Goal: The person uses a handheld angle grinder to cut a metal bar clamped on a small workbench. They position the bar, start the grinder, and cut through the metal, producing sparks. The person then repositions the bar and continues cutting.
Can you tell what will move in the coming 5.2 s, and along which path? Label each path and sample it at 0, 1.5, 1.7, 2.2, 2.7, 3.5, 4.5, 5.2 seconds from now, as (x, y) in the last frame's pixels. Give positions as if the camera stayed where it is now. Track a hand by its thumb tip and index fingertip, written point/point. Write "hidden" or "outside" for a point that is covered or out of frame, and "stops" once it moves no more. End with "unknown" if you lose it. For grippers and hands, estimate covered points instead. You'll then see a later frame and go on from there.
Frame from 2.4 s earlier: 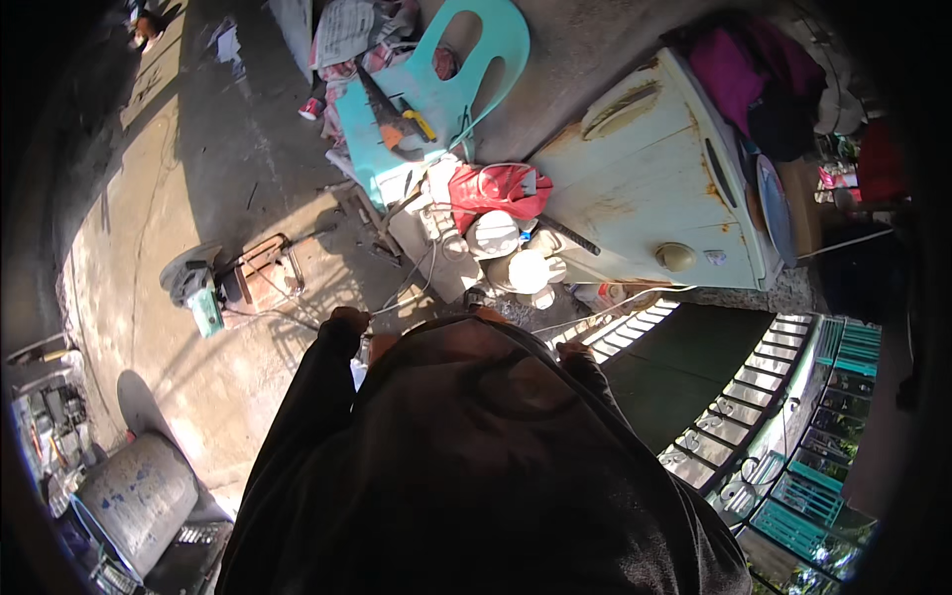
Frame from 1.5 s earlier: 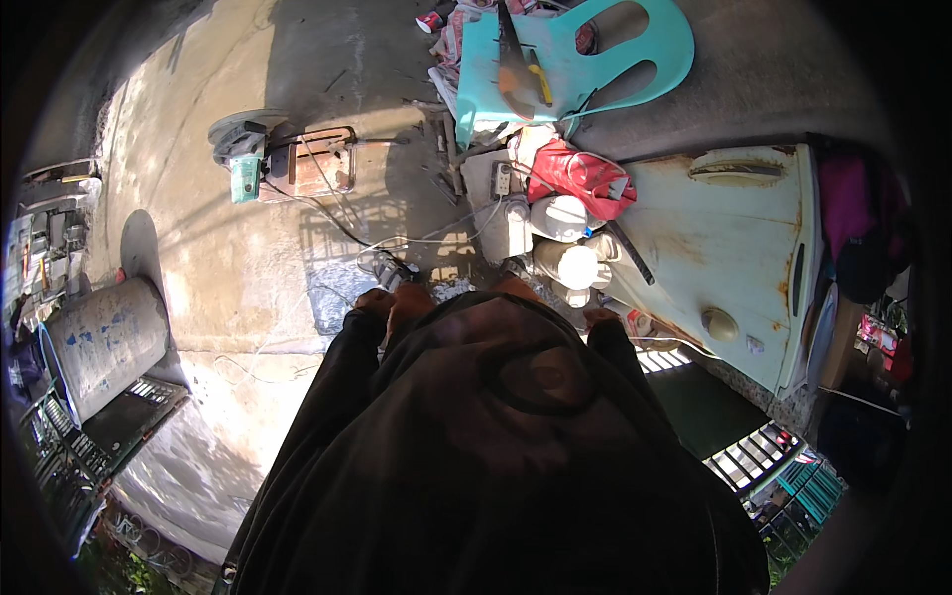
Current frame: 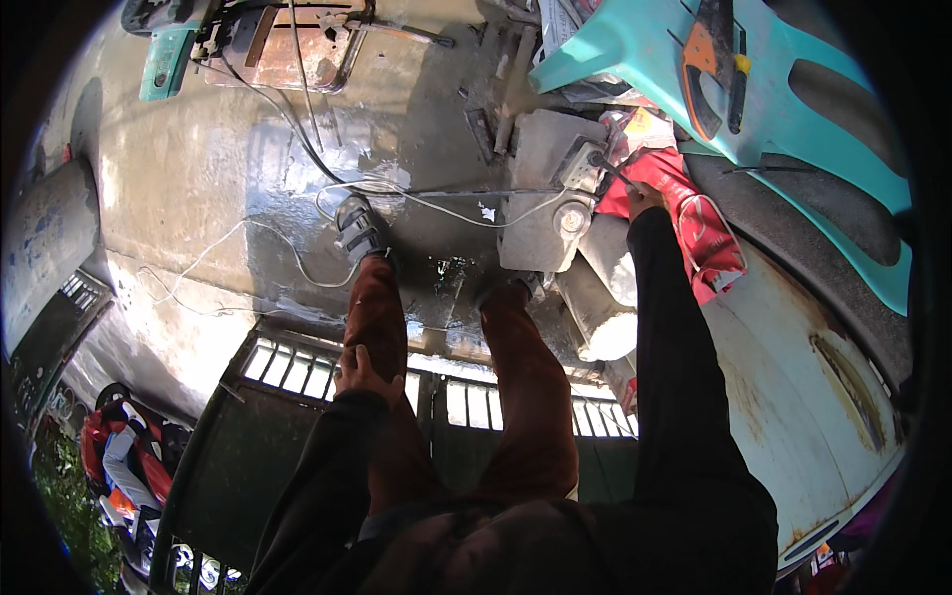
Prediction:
teal chop saw with rusty base: (201, 42) (201, 42) (201, 42) (201, 42) (201, 42) (201, 42) (177, 37) (194, 53)
left hand: (395, 381)/(354, 345) (395, 383)/(356, 346) (395, 383)/(357, 347) (397, 382)/(358, 347) (395, 381)/(356, 344) (399, 368)/(362, 336) (358, 343)/(340, 323) (362, 346)/(340, 324)
right hand: (628, 186)/(632, 184) (638, 175)/(642, 172) (643, 176)/(644, 170) (641, 171)/(641, 167) (616, 164)/(623, 167) outside (152, 14)/outside (144, 23)/outside

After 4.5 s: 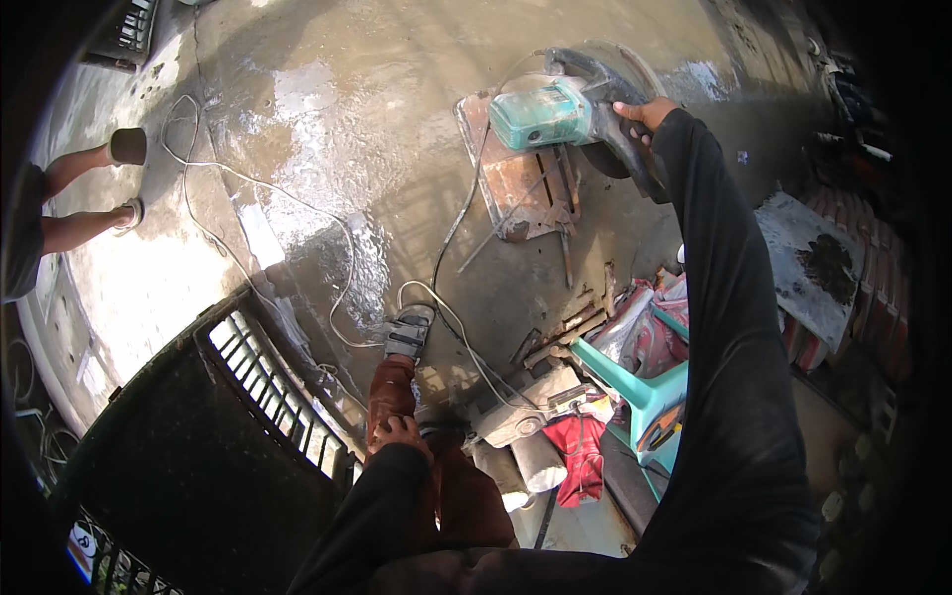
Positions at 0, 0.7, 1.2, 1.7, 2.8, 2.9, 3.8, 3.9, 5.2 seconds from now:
teal chop saw with rusty base: (565, 119) (555, 157) (554, 148) (557, 125) (563, 123) (562, 122) (562, 153) stops
thin metal bar: (500, 225) (500, 225) (500, 225) (500, 225) (518, 201) stops
left hand: (427, 448)/(405, 417) (425, 449)/(401, 416) (417, 447)/(401, 417) (431, 450)/(411, 421) (477, 252)/(463, 247) (476, 250)/(466, 249) (473, 244)/(467, 245) stops
right hand: (613, 104)/(634, 124) (611, 107)/(628, 123) (615, 97)/(629, 114) (606, 94)/(623, 107) (607, 99)/(626, 104) (607, 103)/(627, 107) (613, 141)/(633, 142) (612, 142)/(631, 142) (608, 150)/(628, 149)

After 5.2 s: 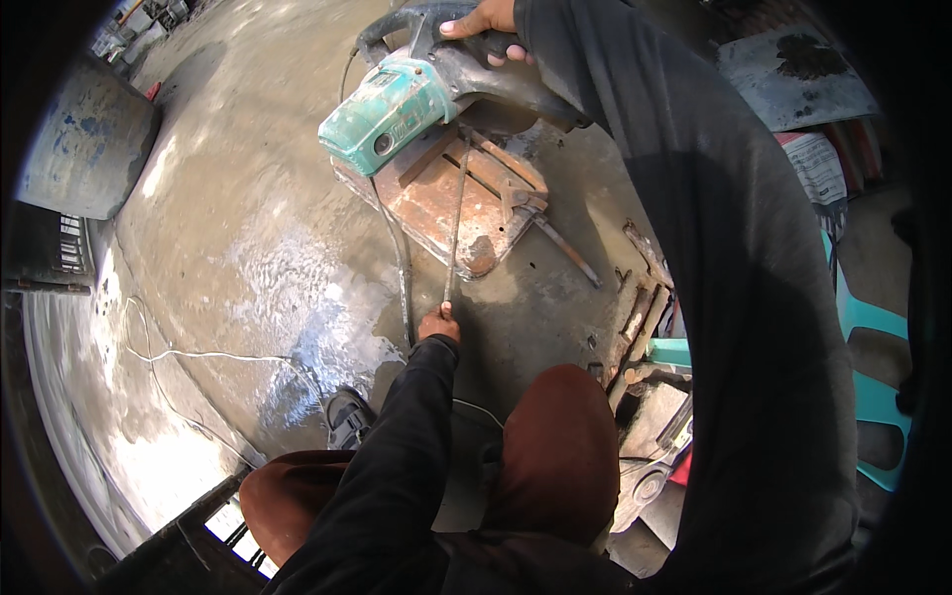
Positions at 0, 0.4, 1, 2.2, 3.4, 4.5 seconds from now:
teal chop saw with rusty base: (431, 112) (434, 115) (437, 122) (455, 143) stops
thin metal bar: (455, 223) (455, 224) (457, 224) (461, 232) (470, 255) (472, 248)
left hand: (446, 301)/(446, 308) (444, 300)/(445, 309) (445, 301)/(444, 309) (457, 301)/(455, 309) (467, 323)/(466, 331) (466, 319)/(465, 325)
right hand: (446, 41)/(483, 32) (448, 43)/(485, 34) (448, 46)/(484, 44) (475, 77)/(500, 78) (488, 105)/(504, 111) (500, 115)/(518, 114)

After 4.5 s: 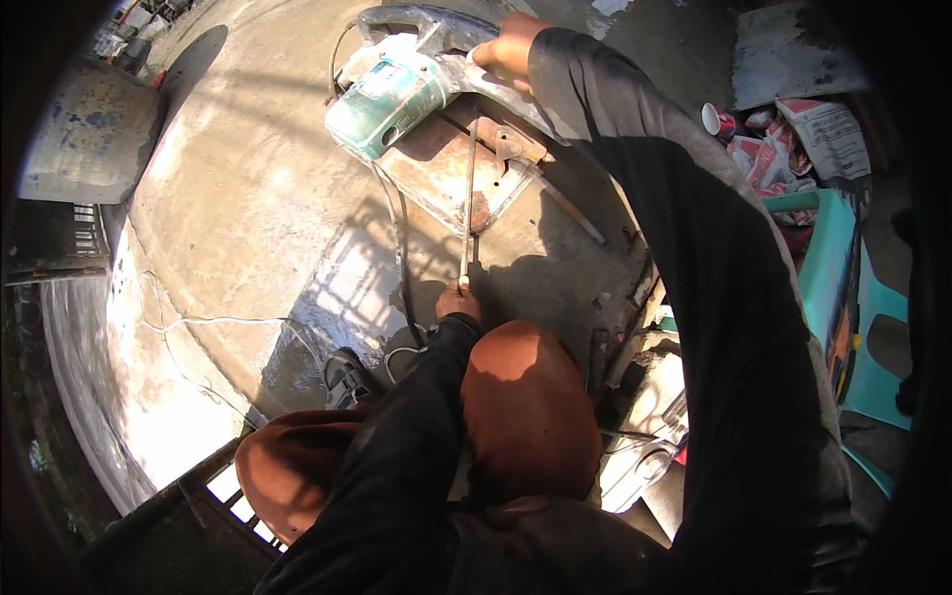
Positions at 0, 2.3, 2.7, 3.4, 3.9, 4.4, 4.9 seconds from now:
left hand: (464, 279)/(465, 285) (484, 275)/(483, 284) (486, 275)/(486, 287) (490, 276)/(490, 286) stops

